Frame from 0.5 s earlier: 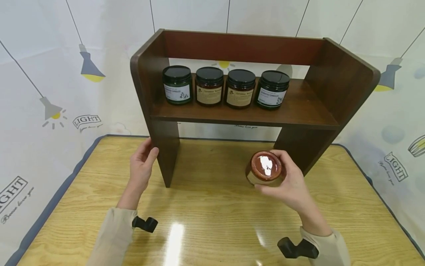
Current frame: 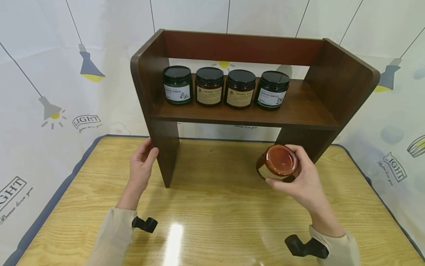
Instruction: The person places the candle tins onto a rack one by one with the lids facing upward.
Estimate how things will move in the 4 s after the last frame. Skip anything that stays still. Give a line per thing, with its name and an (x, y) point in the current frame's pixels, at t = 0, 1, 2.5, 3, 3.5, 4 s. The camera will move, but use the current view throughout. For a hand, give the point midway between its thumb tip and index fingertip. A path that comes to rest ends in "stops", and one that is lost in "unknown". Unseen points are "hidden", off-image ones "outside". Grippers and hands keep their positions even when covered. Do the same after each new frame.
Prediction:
amber candle jar with black lid and tan label: (278, 164) (321, 141) (326, 120) (315, 100) (309, 96) (306, 94)
right hand: (271, 165) (314, 143) (322, 110) (306, 90) (301, 84) (299, 84)

